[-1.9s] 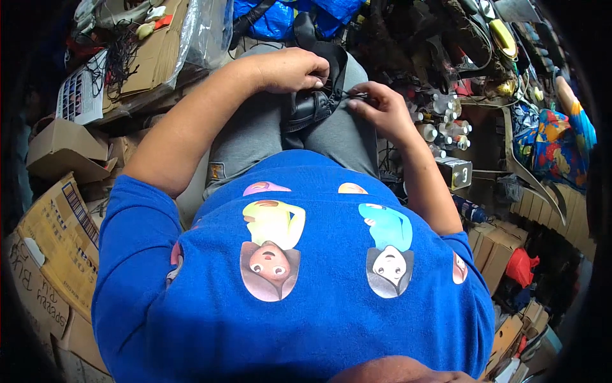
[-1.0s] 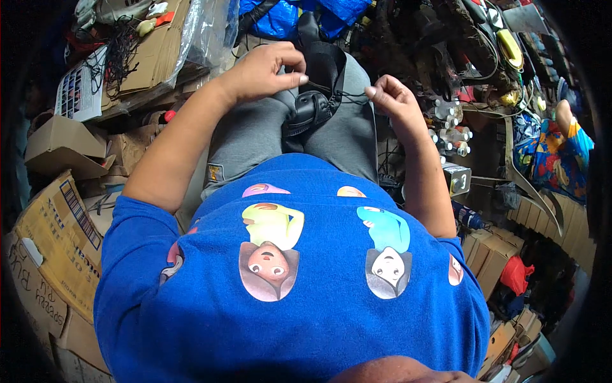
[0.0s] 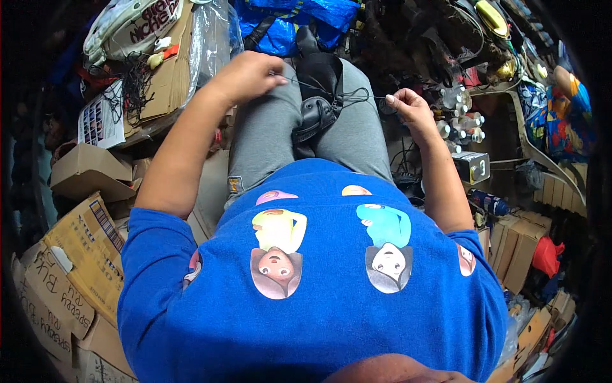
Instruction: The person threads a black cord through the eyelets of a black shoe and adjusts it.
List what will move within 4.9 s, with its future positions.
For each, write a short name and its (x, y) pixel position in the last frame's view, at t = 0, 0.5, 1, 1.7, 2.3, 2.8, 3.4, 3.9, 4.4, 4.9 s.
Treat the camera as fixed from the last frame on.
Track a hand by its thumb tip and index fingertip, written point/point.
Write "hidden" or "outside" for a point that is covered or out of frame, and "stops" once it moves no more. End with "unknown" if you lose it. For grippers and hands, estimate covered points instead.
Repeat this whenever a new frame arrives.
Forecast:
black cord: (344, 97) (336, 95) (347, 93) (340, 94) (332, 92) (345, 105) (339, 91) (332, 93) (349, 99) (246, 119)
left hand: (282, 83)/(274, 76) (158, 105)/(161, 109) (333, 90)/(337, 68) (328, 92)/(337, 83) (325, 93)/(333, 82) (262, 104)/(258, 104) (246, 25)/(249, 50) (249, 37)/(240, 62) (258, 85)/(253, 71) (324, 136)/(318, 118)
right hand: (387, 98)/(393, 102) (446, 105)/(447, 111) (362, 92)/(358, 85) (356, 99)/(346, 92) (345, 95)/(343, 95) (385, 121)/(389, 124) (367, 61)/(367, 63) (405, 66)/(402, 92) (399, 99)/(400, 74) (345, 94)/(363, 80)

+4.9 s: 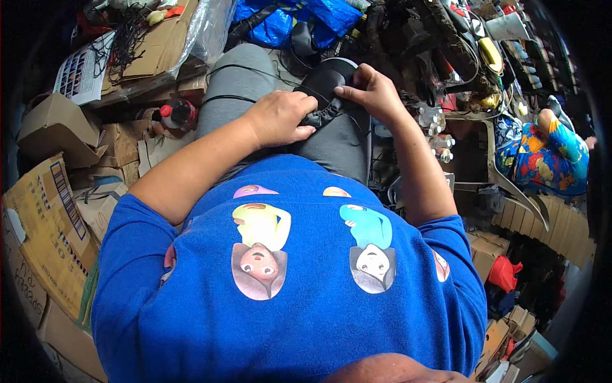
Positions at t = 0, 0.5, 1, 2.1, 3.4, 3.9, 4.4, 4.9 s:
black leather shoe: (323, 92) (316, 103) (312, 98) (315, 94) stops
black cord: (234, 98) (234, 98) (346, 106) (344, 108) (340, 104) (333, 106) (329, 95) (331, 98)
left hand: (309, 129)/(307, 111) (335, 89)/(339, 70) (333, 85)/(337, 70) (321, 83)/(341, 88) (327, 87)/(342, 82) (297, 94)/(309, 89) (299, 88)/(304, 85) (301, 89)/(316, 90)
right hand: (337, 94)/(357, 85) (336, 106)/(349, 109) (365, 109)/(366, 107) (356, 115)/(346, 101) (342, 106)/(339, 96) (347, 119)/(338, 101) (348, 121)/(338, 103) (361, 110)/(341, 98)

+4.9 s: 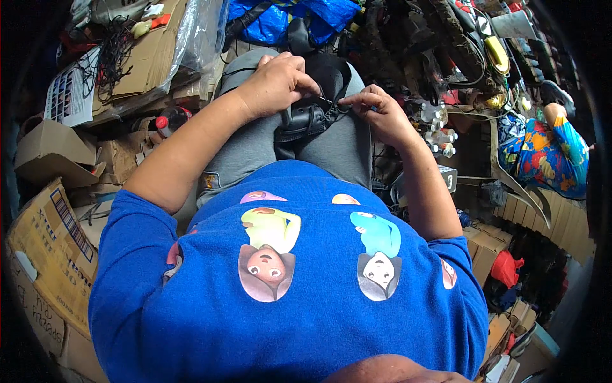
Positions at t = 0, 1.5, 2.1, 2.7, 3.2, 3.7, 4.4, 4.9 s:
black cord: (332, 102) (336, 104) (339, 104) (349, 106) (351, 104) (353, 129) (337, 104) (343, 106)
left hand: (300, 94)/(315, 94) (312, 100)/(318, 93) (309, 95)/(306, 87) (314, 100)/(319, 94) (327, 103)/(318, 94) (335, 113)/(317, 94) (306, 93)/(312, 91) (198, 38)/(207, 37)
right hand: (363, 114)/(342, 102) (347, 117)/(340, 102) (350, 107)/(353, 108) (381, 114)/(384, 112) (370, 113)/(366, 98) (374, 140)/(378, 136) (350, 108)/(353, 105) (436, 85)/(425, 84)

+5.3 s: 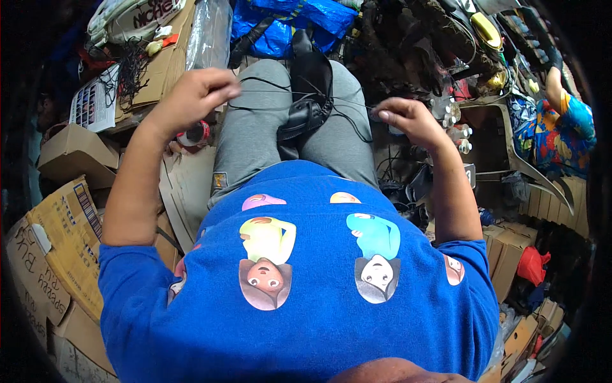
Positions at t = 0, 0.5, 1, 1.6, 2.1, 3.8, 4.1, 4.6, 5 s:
black leather shoe: (308, 100) (308, 100) (308, 100) (295, 109) (291, 109) (288, 99) (288, 99) (309, 101) (305, 108)
black cord: (335, 103) (343, 107) (331, 106) (326, 103) (316, 100) (317, 96) (335, 101) stops
left hand: (225, 87)/(226, 87) (165, 96)/(164, 75) (188, 106)/(188, 105) (310, 101)/(304, 91) (310, 96)/(311, 92) (219, 45)/(219, 66) (297, 128)/(291, 95) (305, 135)/(301, 118) (325, 93)/(324, 74)
right hand: (388, 111)/(383, 111) (435, 145)/(438, 131) (381, 112)/(388, 110) (336, 98)/(330, 91) (327, 101)/(321, 96) (398, 79)/(391, 101) (360, 81)/(359, 52) (335, 92)/(350, 89) (335, 97)/(351, 94)

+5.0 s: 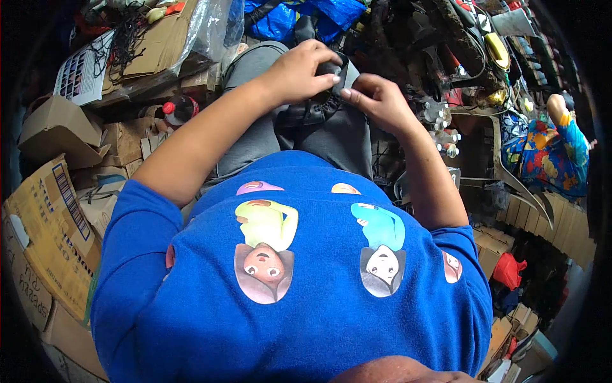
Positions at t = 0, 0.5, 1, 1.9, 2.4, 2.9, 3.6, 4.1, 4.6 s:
black cord: (244, 52) (352, 105) (349, 106) (340, 101) (334, 97) (326, 93) (330, 93) (333, 94) (329, 91)
left hand: (335, 85)/(335, 65) (341, 86)/(344, 68) (333, 84)/(342, 76) (331, 86)/(346, 80) (265, 69)/(276, 53) (289, 91)/(302, 85) (304, 85)/(315, 82) (314, 88)/(322, 82) (320, 92)/(319, 82)
right hand: (344, 90)/(359, 89) (378, 113)/(381, 116) (363, 109)/(352, 96) (356, 103)/(347, 96) (349, 105)/(343, 92) (349, 115)/(337, 99) (357, 103)/(340, 93) (350, 107)/(338, 94) (337, 95)/(337, 89)

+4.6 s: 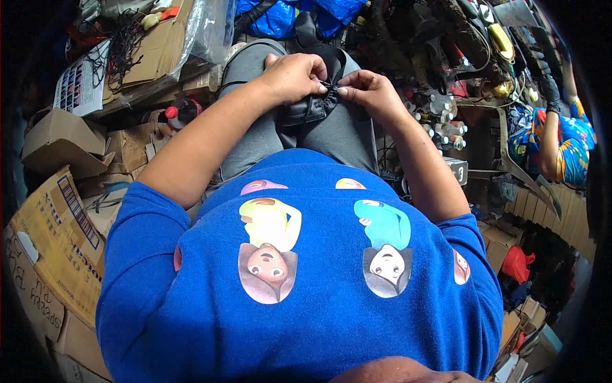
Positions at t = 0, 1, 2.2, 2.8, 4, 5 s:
black cord: (331, 88) (336, 89) (330, 86) (345, 94) (336, 86) (340, 92)
left hand: (322, 89)/(320, 80) (312, 49)/(308, 48) (312, 84)/(309, 77) (314, 80)/(316, 76) (201, 61)/(205, 59) (246, 70)/(263, 56)
right hand: (340, 92)/(339, 85) (343, 99)/(338, 85) (337, 89)/(341, 89) (361, 111)/(368, 111) (409, 87)/(406, 85) (384, 112)/(384, 92)

